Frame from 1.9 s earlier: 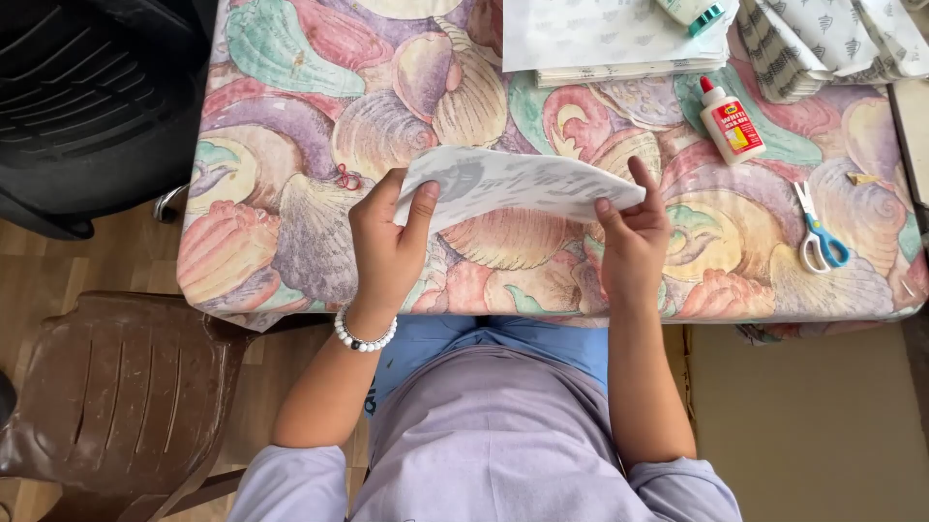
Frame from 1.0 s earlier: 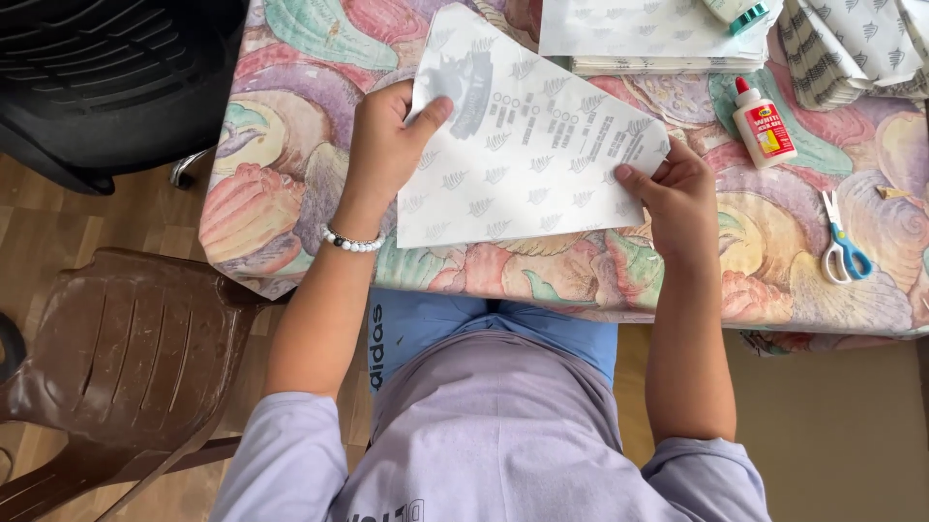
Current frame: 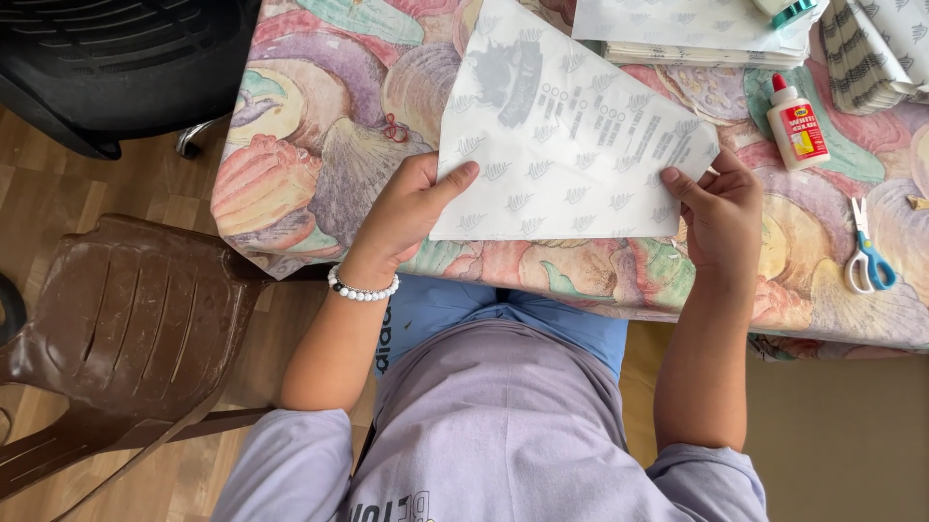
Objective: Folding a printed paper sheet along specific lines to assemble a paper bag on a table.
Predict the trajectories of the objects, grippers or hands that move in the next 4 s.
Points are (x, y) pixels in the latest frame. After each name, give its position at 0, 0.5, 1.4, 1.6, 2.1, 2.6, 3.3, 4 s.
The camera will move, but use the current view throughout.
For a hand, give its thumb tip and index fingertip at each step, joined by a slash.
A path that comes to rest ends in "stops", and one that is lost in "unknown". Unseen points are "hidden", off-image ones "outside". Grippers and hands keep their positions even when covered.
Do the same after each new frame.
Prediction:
white printed paper sheet: (559, 141) (568, 134) (565, 155) (566, 146) (559, 160) (544, 167) (546, 150) (568, 233)
left hand: (477, 169)/(497, 163) (478, 168)/(498, 161) (465, 163)/(467, 154) (469, 157)/(471, 151) (454, 164)/(464, 152) (441, 157)/(446, 155) (454, 171)/(443, 156) (477, 239)/(481, 238)
right hand: (668, 172)/(679, 140) (670, 176)/(688, 142) (652, 175)/(667, 161) (649, 159)/(658, 149) (653, 154)/(656, 147) (649, 170)/(654, 167) (655, 188)/(699, 146) (608, 160)/(616, 158)

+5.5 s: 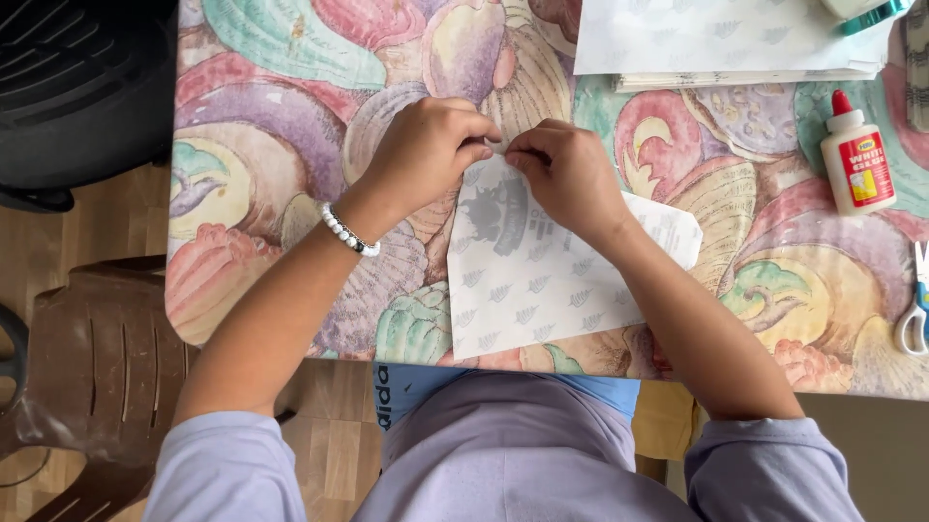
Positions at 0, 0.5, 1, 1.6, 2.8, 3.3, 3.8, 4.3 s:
white printed paper sheet: (549, 261) (539, 266) (550, 261) (558, 263) (562, 273) stops
left hand: (491, 151)/(497, 140) (476, 149)/(474, 157) (477, 152)/(471, 160) (475, 160)/(475, 162) (487, 173)/(504, 183) (491, 177)/(496, 181) (483, 169)/(460, 190) (464, 169)/(502, 138)
right hand: (515, 151)/(510, 157) (521, 159)/(518, 159) (600, 192)/(594, 186) (682, 231)/(675, 223) (693, 252)/(685, 259) (692, 259)/(634, 225) (690, 253)/(624, 216) (684, 248)/(618, 216)

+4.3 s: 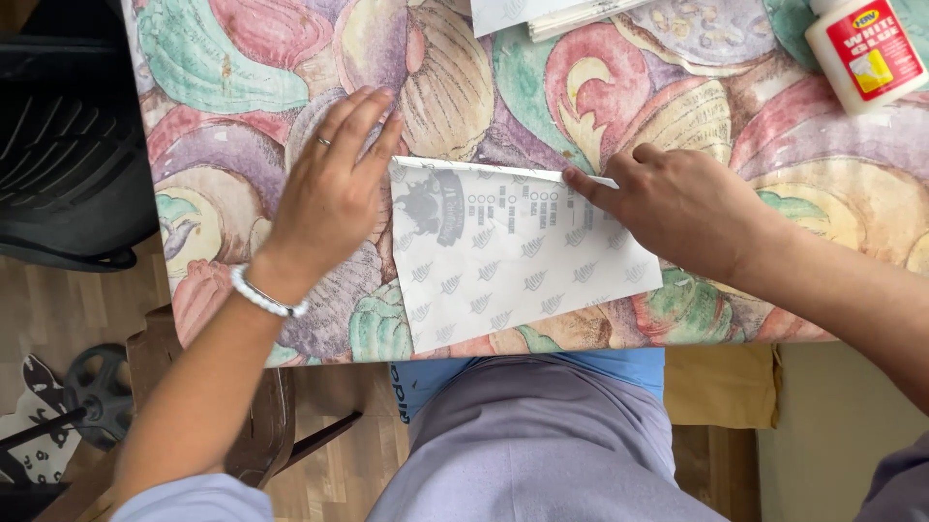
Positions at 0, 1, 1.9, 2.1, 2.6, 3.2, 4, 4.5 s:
left hand: (377, 155)/(402, 116) (461, 217)/(487, 162) (397, 195)/(415, 133) (386, 166)/(401, 128) (400, 153)/(416, 150) (404, 148)/(412, 157) (420, 153)/(438, 155) (387, 203)/(420, 158)
right hand: (648, 189)/(567, 169) (642, 213)/(603, 189) (650, 213)/(585, 178) (642, 212)/(581, 177) (652, 206)/(581, 173) (647, 206)/(578, 174) (629, 188)/(535, 163) (628, 191)/(536, 167)

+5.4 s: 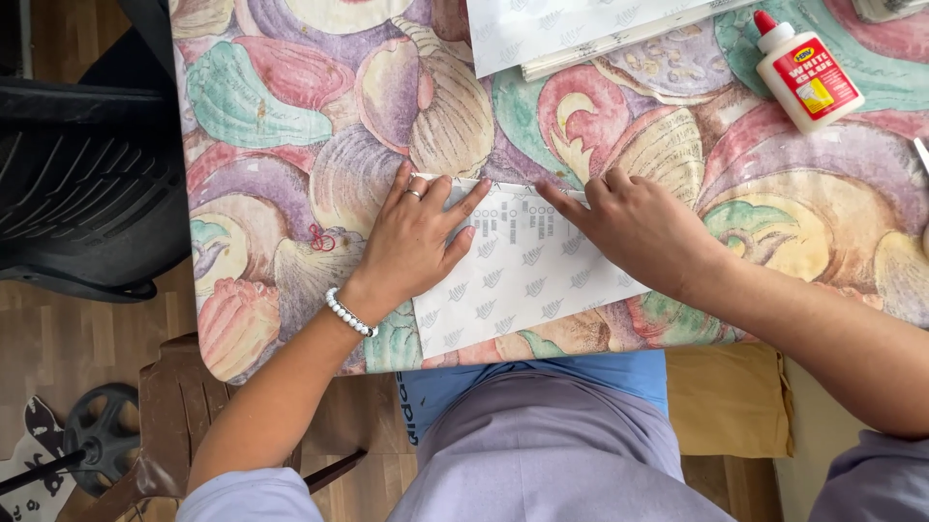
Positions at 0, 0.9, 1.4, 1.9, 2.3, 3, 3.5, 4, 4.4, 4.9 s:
white printed paper sheet: (517, 261) (521, 262) (516, 261) (521, 259) (518, 259) (518, 258) (516, 259) (512, 268) (574, 253) (543, 258)
left hand: (473, 230)/(491, 182) (489, 236)/(510, 182) (487, 240)/(513, 185) (492, 241)/(528, 186) (493, 241)/(528, 184) (497, 237)/(533, 183) (500, 235)/(527, 184) (500, 221)/(499, 196) (463, 286)/(457, 279) (465, 296)/(459, 295)
right hand: (611, 219)/(557, 188) (619, 221)/(582, 198) (630, 217)/(588, 197) (636, 184)/(578, 186) (695, 195)/(636, 201) (611, 189)/(558, 181) (793, 230)/(733, 191) (704, 332)/(725, 284) (608, 277)/(698, 199) (576, 272)/(598, 242)

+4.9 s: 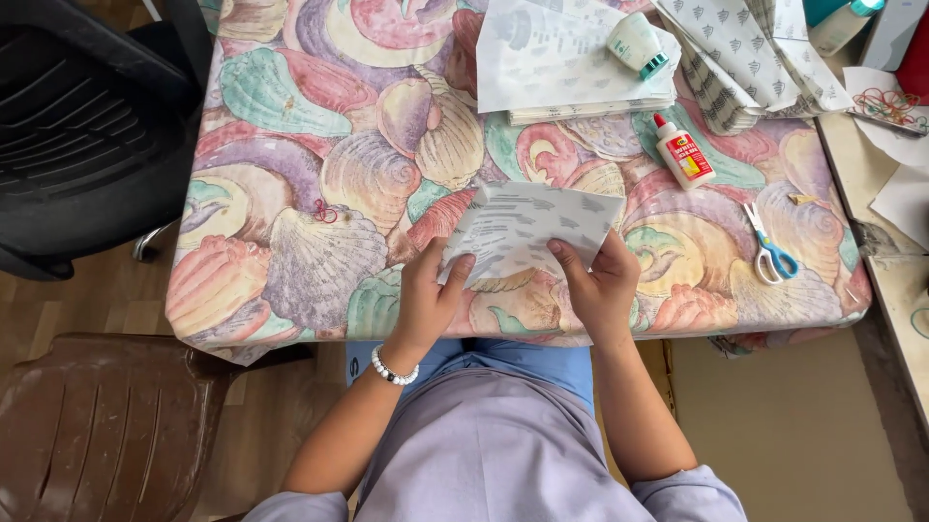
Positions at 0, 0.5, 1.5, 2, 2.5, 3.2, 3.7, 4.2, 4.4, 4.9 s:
white printed paper sheet: (530, 229) (539, 230) (514, 215) (525, 201) (525, 205) (525, 203) (527, 204) (517, 202) (518, 201) (507, 202)
left hand: (464, 257)/(457, 259) (479, 284)/(437, 228) (419, 201)/(423, 183) (416, 216)/(422, 189) (422, 220)/(428, 193) (419, 216)/(426, 198) (417, 215)/(423, 201) (415, 218)/(421, 206) (414, 219)/(422, 206) (404, 208)/(417, 201)
right hand: (553, 242)/(571, 220) (590, 236)/(606, 221) (603, 208)/(631, 153) (588, 205)/(607, 151) (589, 207)/(611, 152) (588, 209)/(619, 149) (588, 209)/(620, 151) (526, 258)/(543, 254) (459, 307)/(461, 281) (569, 200)/(594, 162)

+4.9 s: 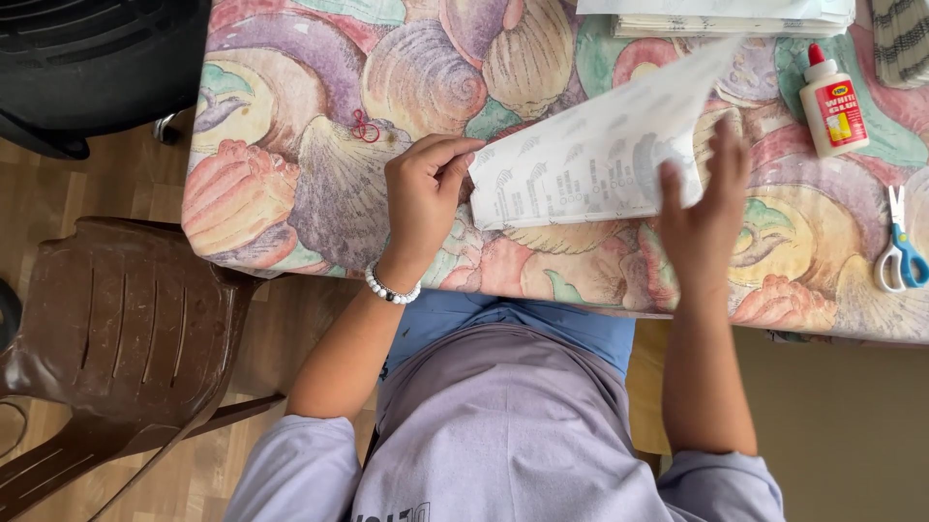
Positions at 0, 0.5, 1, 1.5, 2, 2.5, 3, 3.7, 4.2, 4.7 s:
white printed paper sheet: (598, 157) (613, 169) (600, 147) (601, 149) (618, 181) (617, 184) (614, 182) (621, 181) (619, 167) (598, 171)
left hand: (465, 146)/(483, 139) (470, 152)/(477, 139) (473, 147)/(477, 131) (467, 152)/(484, 140) (487, 228)/(510, 220) (489, 229)/(501, 226) (494, 229)/(499, 227) (483, 230)/(492, 233) (482, 234)/(495, 229) (490, 226)/(493, 230)
right hand: (671, 161)/(723, 116) (704, 151)/(731, 104) (681, 153)/(723, 122) (496, 267)/(503, 232) (501, 276)/(505, 236) (538, 253)/(533, 241) (558, 223)/(549, 224) (558, 224)/(554, 231) (539, 210)/(541, 175) (625, 197)/(634, 171)

